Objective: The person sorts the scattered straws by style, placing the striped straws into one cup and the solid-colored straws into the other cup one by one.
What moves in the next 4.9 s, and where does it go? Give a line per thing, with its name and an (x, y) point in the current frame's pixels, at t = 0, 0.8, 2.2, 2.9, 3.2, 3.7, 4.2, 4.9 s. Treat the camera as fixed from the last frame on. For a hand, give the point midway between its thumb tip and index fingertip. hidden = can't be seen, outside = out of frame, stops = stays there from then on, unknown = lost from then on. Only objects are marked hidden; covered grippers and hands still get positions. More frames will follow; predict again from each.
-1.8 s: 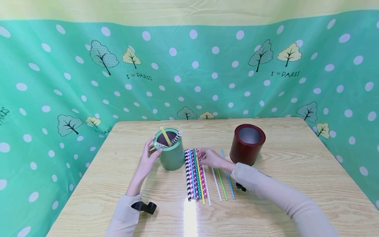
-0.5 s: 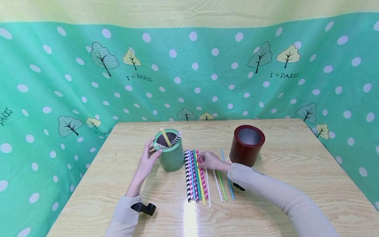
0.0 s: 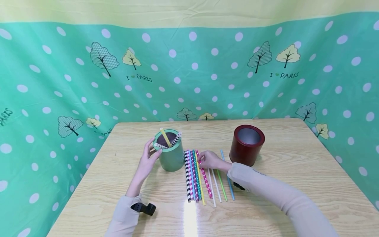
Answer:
pink polka-dot straw: (204, 174) (206, 171) (202, 150) (196, 138) (193, 131) (190, 124) (186, 123) (180, 127)
right hand: (196, 166) (197, 162) (197, 139) (195, 127) (193, 121) (190, 119) (187, 118) (182, 118)

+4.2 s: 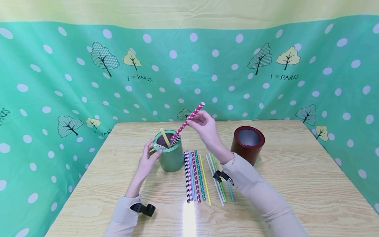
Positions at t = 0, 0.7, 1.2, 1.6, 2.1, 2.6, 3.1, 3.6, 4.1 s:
pink polka-dot straw: (186, 123) (180, 127) (175, 138) stops
right hand: (187, 119) (182, 119) (187, 125) (190, 134) (191, 145) (193, 153) (194, 160) (195, 164) (195, 165)

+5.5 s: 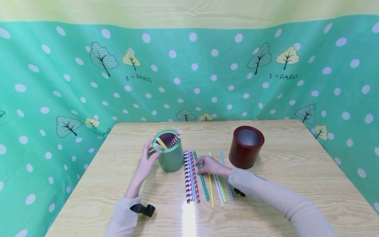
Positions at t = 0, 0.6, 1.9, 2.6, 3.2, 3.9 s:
teal polka-dot straw: (201, 176) (202, 174) (198, 157) (197, 147) (196, 137) (190, 126)
right hand: (194, 171) (195, 168) (195, 149) (195, 141) (195, 133) (189, 125)

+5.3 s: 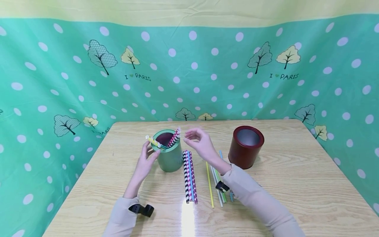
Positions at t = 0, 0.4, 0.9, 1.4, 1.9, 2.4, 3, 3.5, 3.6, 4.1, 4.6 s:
right hand: (183, 137) (183, 149) (185, 157) (188, 164) (189, 166) (188, 170) (189, 172) (191, 174) (191, 174) (192, 174) (193, 170)

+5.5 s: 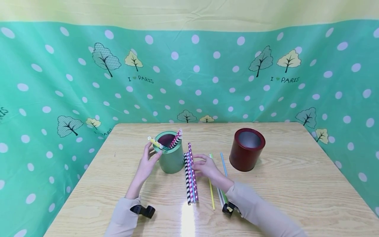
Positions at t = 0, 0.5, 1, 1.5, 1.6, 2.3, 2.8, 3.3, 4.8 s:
purple polka-dot straw: (193, 171) (193, 166) (192, 158) (193, 149) (194, 147) (194, 135) (190, 132) (185, 131) (176, 139)
right hand: (190, 163) (190, 159) (191, 155) (191, 149) (191, 147) (191, 137) (188, 132) (183, 131) (184, 152)

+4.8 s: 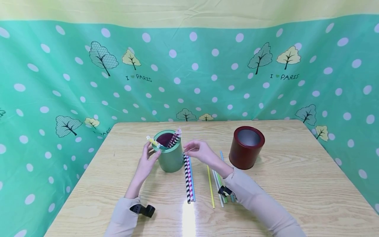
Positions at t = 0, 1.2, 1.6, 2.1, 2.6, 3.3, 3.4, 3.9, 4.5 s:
solid blue straw: (192, 176) (192, 176) (192, 176) (192, 176) (192, 176) (192, 177) (192, 177) (200, 177) (202, 177)
right hand: (183, 151) (185, 163) (185, 165) stops

